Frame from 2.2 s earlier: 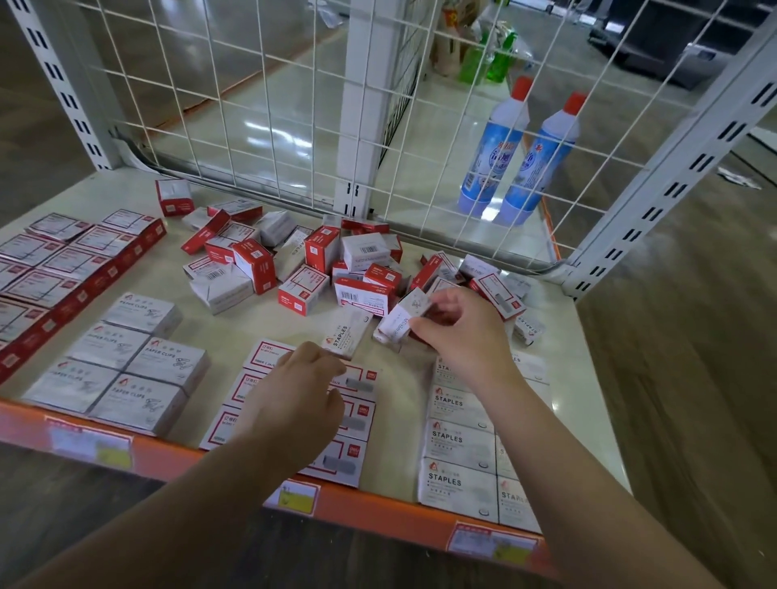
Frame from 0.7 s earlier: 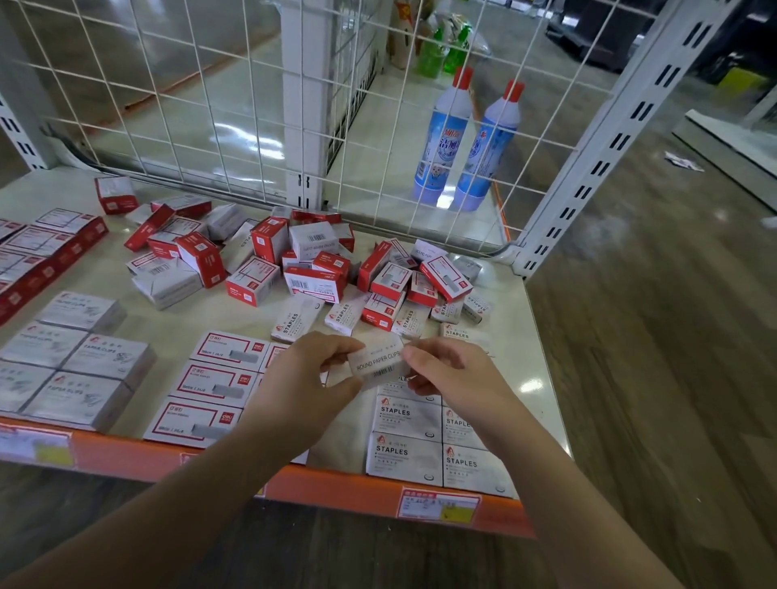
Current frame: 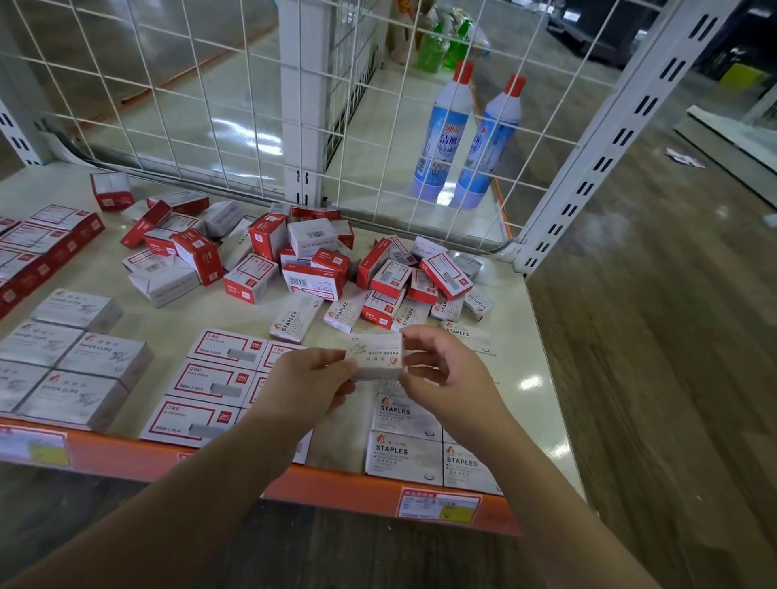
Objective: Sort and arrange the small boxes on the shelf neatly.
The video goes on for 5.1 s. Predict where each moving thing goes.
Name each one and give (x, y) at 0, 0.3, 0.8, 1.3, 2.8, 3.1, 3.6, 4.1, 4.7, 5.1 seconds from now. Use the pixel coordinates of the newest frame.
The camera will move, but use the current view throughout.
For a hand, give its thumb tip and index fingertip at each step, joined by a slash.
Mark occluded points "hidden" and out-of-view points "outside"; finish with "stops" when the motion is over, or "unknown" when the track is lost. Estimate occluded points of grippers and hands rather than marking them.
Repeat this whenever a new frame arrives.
white paper clips box: (375, 356) (375, 356) (377, 379) (386, 345) (394, 359) (396, 344) (285, 316) (142, 288) (127, 300) (125, 318)
left hand: (350, 356)/(357, 353) (349, 360)/(356, 345) (358, 358)/(354, 330) (356, 372)/(370, 370) (364, 364)/(370, 335) (339, 356)/(341, 313) (129, 342)/(162, 308) (32, 296)/(85, 272) (56, 300)/(109, 276) (68, 300)/(110, 286)
right hand: (392, 371)/(392, 329) (410, 365)/(399, 336) (390, 370)/(380, 344) (401, 341)/(403, 309) (407, 381)/(403, 336) (408, 358)/(407, 333) (302, 333)/(305, 320) (164, 303)/(173, 285) (146, 312)/(158, 294) (138, 320)/(159, 310)

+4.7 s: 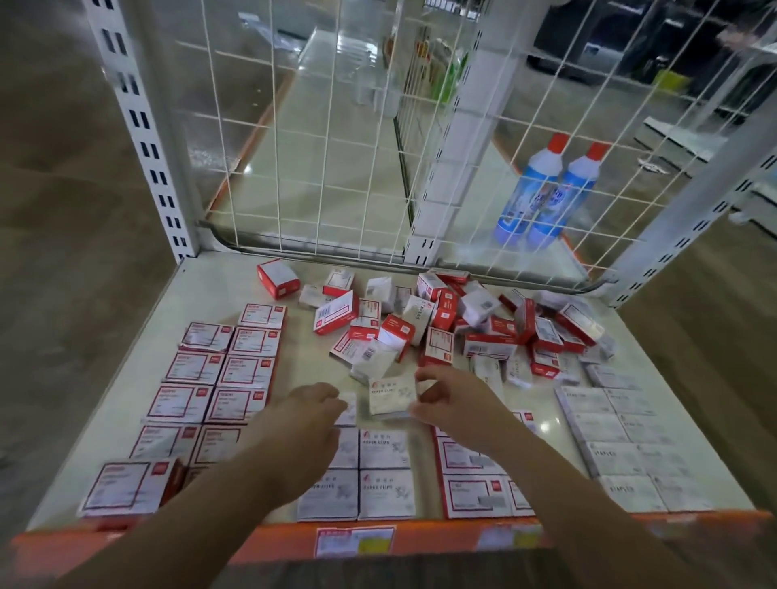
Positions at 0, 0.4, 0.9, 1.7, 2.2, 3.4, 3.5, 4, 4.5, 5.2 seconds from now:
white paper clips box: (393, 396) (381, 405) (380, 404) (378, 406) (377, 414) stops
red and white paper clips box: (396, 334) (396, 334) (396, 334) (396, 334) (396, 334) (407, 395) (403, 397) (390, 403) (399, 398) (383, 402)
left hand: (352, 408)/(366, 375) (348, 404)/(359, 383) (349, 396)/(342, 362) (356, 396)/(351, 356) (380, 401)/(392, 381) (392, 403)/(390, 354) (393, 407)/(392, 367) (384, 408)/(386, 391) (384, 380)/(378, 390) (369, 408)/(366, 390)
right hand: (408, 404)/(402, 384) (391, 410)/(389, 395) (382, 413)/(376, 383) (381, 414)/(380, 378) (416, 341)/(416, 332) (420, 399)/(410, 378) (416, 402)/(404, 381) (402, 423)/(395, 398) (405, 410)/(406, 388) (408, 421)/(403, 376)

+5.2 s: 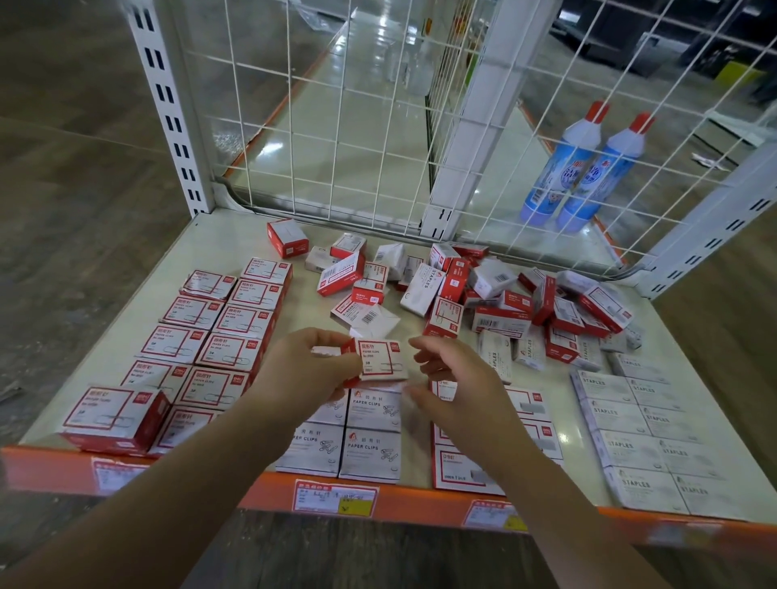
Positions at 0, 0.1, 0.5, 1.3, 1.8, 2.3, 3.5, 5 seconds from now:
red and white paper clips box: (378, 361) (380, 360) (386, 360) (386, 359) (393, 359) (359, 317) (237, 235) (217, 258)
left hand: (361, 363)/(359, 345) (362, 366)/(361, 344) (358, 361)/(362, 340) (365, 372)/(368, 349) (367, 366)/(370, 343) (301, 353)/(306, 333) (186, 253)/(199, 233) (206, 259)/(217, 238)
right hand: (401, 382)/(399, 335) (398, 391)/(397, 337) (392, 389)/(400, 342) (403, 381)/(403, 329) (403, 386)/(410, 336) (363, 346)/(368, 305) (243, 255)/(250, 237) (253, 264)/(248, 247)

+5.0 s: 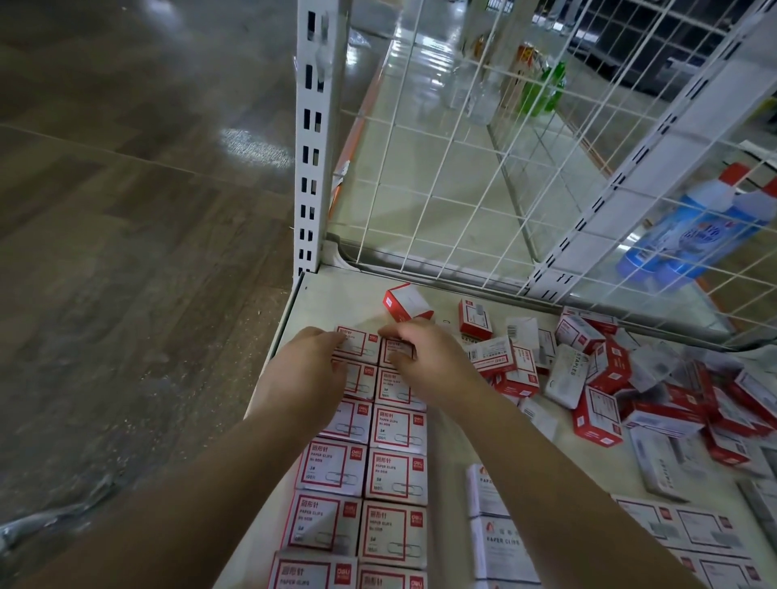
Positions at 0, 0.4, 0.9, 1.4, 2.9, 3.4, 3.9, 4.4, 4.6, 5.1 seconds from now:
red and white paper clips box: (408, 304) (408, 304) (408, 304) (408, 304) (408, 306) (406, 305) (414, 305) (424, 361) (423, 384) (419, 402)
left hand: (343, 345)/(346, 315) (344, 345)/(347, 313) (340, 347)/(343, 312) (342, 348)/(342, 314) (392, 352)/(402, 326) (384, 360)/(395, 332) (390, 353)/(399, 332) (382, 376)/(395, 313) (408, 394)/(418, 330) (413, 404)/(407, 369)
right hand: (389, 348)/(376, 323) (393, 348)/(378, 323) (393, 346)/(380, 319) (388, 346)/(389, 321) (427, 317)/(424, 303) (405, 312)/(421, 308) (420, 306)/(428, 312) (446, 364)/(442, 343) (450, 380)/(440, 370) (473, 399)/(453, 378)

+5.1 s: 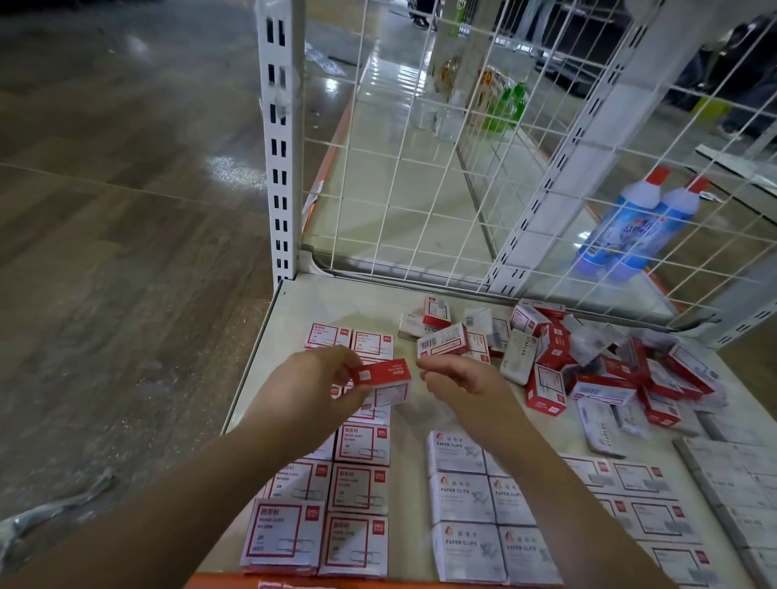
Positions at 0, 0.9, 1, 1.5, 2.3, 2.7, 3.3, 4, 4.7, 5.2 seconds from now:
red and white paper clips box: (382, 381) (381, 384) (379, 390) (385, 403) (382, 371) (384, 378) (387, 364) (369, 307) (340, 315) (336, 312)
left hand: (372, 378)/(368, 351) (365, 389)/(371, 377) (369, 383)/(373, 364) (376, 378)/(377, 370) (359, 375)/(366, 379) (364, 394)/(369, 370) (365, 377)/(362, 343) (333, 335)/(341, 312) (333, 336)/(332, 307) (332, 336)/(330, 303)
right hand: (424, 372)/(407, 356) (398, 386)/(389, 366) (395, 387)/(387, 367) (398, 380)/(384, 356) (386, 394)/(392, 345) (396, 397)/(391, 347) (399, 384)/(396, 338) (372, 315)/(375, 294) (356, 313)/(354, 294) (351, 316)/(349, 293)

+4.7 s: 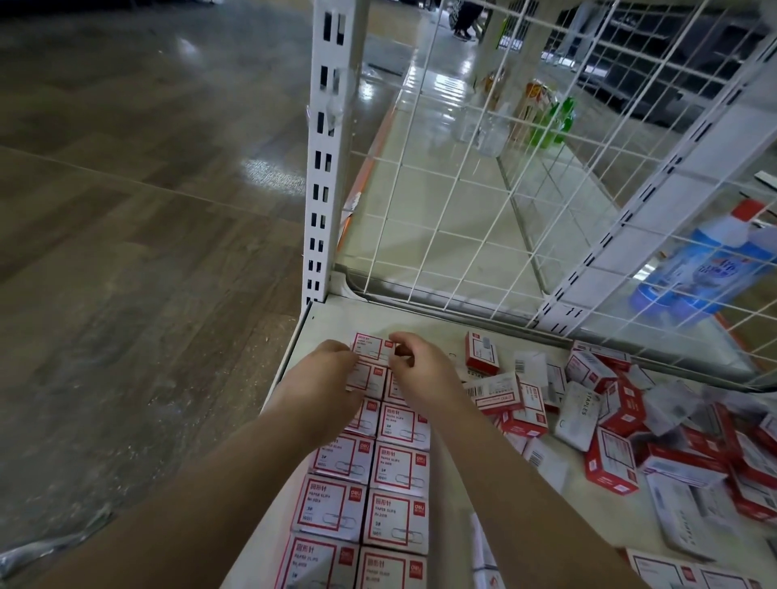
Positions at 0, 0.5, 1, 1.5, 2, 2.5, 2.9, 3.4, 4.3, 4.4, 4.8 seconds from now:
red and white paper clips box: (526, 410) (526, 410) (526, 410) (526, 409) (526, 407) (552, 412) (580, 442) (508, 467) (467, 470) (471, 468) (481, 464)
left hand: (366, 377)/(366, 340) (364, 377)/(364, 336) (369, 379)/(371, 341) (425, 425)/(436, 392) (439, 429)/(440, 392) (448, 434)/(446, 389) (495, 454)/(499, 404) (495, 460)/(502, 408) (449, 468)/(454, 429) (452, 474)/(462, 432) (446, 425)/(451, 440)
right hand: (392, 348)/(390, 325) (386, 352)/(384, 324) (409, 361)/(404, 331) (501, 392)/(480, 366) (493, 421)/(517, 396) (543, 419)/(553, 394) (584, 446)/(599, 408) (535, 462)/(524, 429) (504, 459)/(487, 431) (495, 459)/(478, 439) (494, 474)/(502, 434)

